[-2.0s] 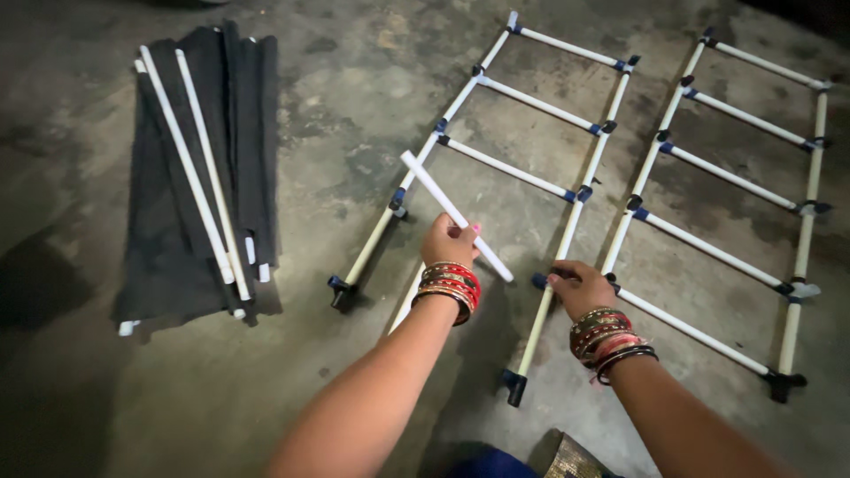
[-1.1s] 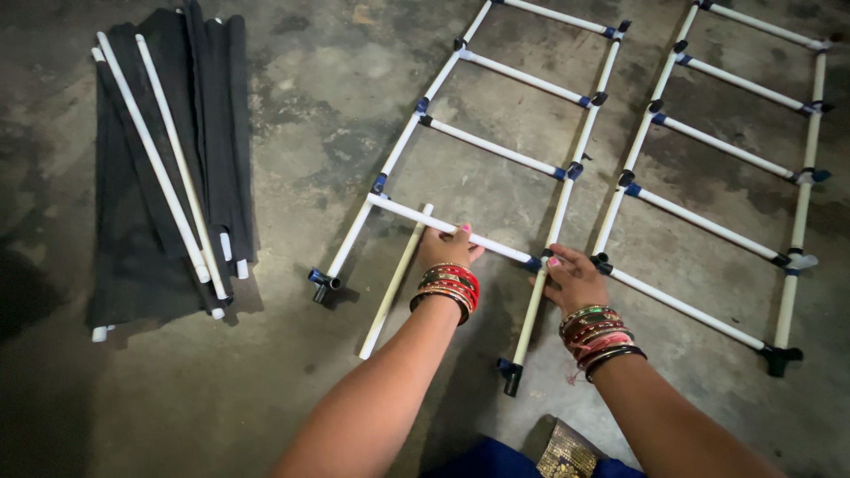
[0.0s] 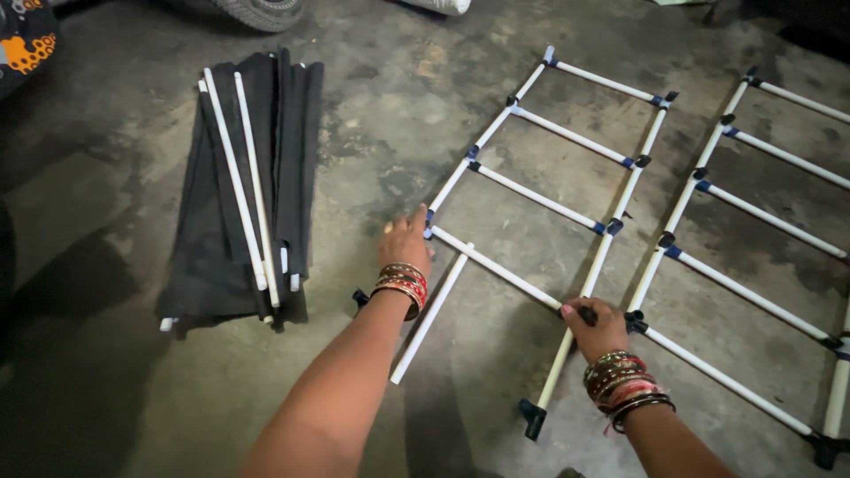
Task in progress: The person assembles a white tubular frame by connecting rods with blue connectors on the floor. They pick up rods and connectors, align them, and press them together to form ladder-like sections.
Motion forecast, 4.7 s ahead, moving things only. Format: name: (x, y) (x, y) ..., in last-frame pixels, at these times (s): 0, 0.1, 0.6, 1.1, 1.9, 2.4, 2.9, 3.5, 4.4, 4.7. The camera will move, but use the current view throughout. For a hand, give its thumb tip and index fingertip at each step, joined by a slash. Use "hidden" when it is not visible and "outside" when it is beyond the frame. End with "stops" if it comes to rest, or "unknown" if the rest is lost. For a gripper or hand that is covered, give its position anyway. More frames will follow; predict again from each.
white plastic rod: (498, 270) (497, 269) (495, 267) (494, 268) (493, 268) (495, 270) (514, 278) stops
white plastic rod: (433, 312) (433, 312) (433, 312) (433, 312) (433, 312) (433, 312) (433, 312) (438, 348) (459, 380) (463, 368)
left hand: (423, 246)/(421, 208) (414, 234)/(420, 215) (412, 226)/(410, 220) (412, 226)/(413, 217) (414, 225)/(414, 214) (416, 237)/(418, 218) (450, 302)/(438, 284) (454, 352)/(467, 333) (484, 388)/(489, 382) (488, 379)/(495, 374)
right hand: (571, 308)/(573, 303) (567, 311)/(573, 305) (567, 316)/(573, 304) (567, 318)/(574, 307) (565, 318)/(574, 308) (564, 316)/(573, 307) (560, 348)/(591, 347) (562, 367)/(564, 357) (571, 360)/(565, 347) (570, 360)/(563, 347)

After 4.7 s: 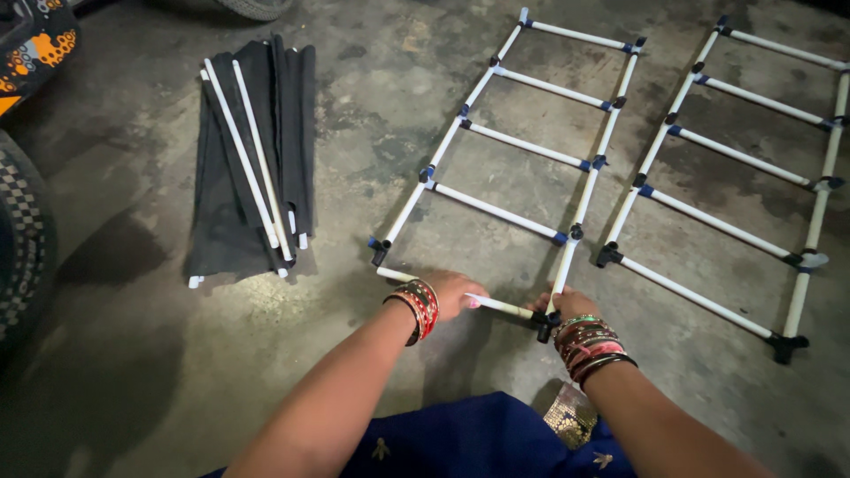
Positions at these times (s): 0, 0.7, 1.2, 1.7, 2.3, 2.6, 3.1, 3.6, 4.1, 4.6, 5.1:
white plastic rod: (494, 211) (494, 211) (494, 211) (496, 211) (503, 209) (505, 209) (507, 206) (510, 209) (515, 201) (494, 234) (479, 229)
white plastic rod: (456, 293) (472, 288) (471, 285) (467, 283) (477, 282) (480, 280) (482, 281) (485, 283) (487, 282) (460, 315) (419, 362)
ladder-like white tube frame with blue connectors: (525, 146) (527, 143) (528, 146) (525, 146) (530, 144) (532, 144) (532, 143) (534, 145) (543, 147) (530, 161) (514, 156)
left hand: (479, 302)/(485, 299) (438, 263)/(443, 249) (389, 243)/(391, 248) (390, 249)/(374, 236) (401, 228)/(395, 254) (397, 221)/(394, 249) (396, 218)/(399, 245) (401, 222)/(401, 248) (405, 222)/(406, 247) (383, 265)/(381, 256) (476, 231)/(484, 217)
right hand: (557, 294)/(551, 285) (544, 295)/(555, 289) (547, 295)/(555, 289) (547, 295)/(554, 289) (555, 295)/(564, 289) (558, 295)/(565, 288) (561, 295)/(569, 287) (565, 295)/(571, 288) (565, 299)/(565, 299) (555, 313)/(552, 333) (553, 257)/(579, 258)

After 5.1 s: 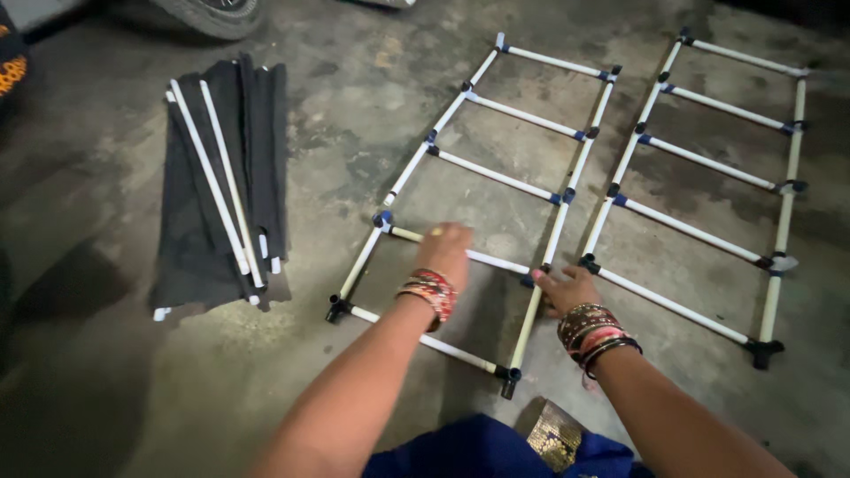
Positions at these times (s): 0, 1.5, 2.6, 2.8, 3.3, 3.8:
white plastic rod: (461, 252) (465, 256) (467, 300) (468, 306) (458, 303) (454, 300)
ladder-like white tube frame with blue connectors: (494, 175) (495, 175) (497, 212) (497, 218) (482, 211) (480, 211)
left hand: (459, 253)/(466, 238) (400, 204)/(382, 194) (382, 233)/(367, 225) (384, 233)/(364, 227) (380, 252)/(365, 249) (382, 249)/(374, 246)
right hand: (538, 276)/(564, 275) (543, 268)/(542, 277) (535, 320)/(554, 333) (539, 303)/(563, 306) (424, 239)/(399, 217) (395, 240)/(388, 231)

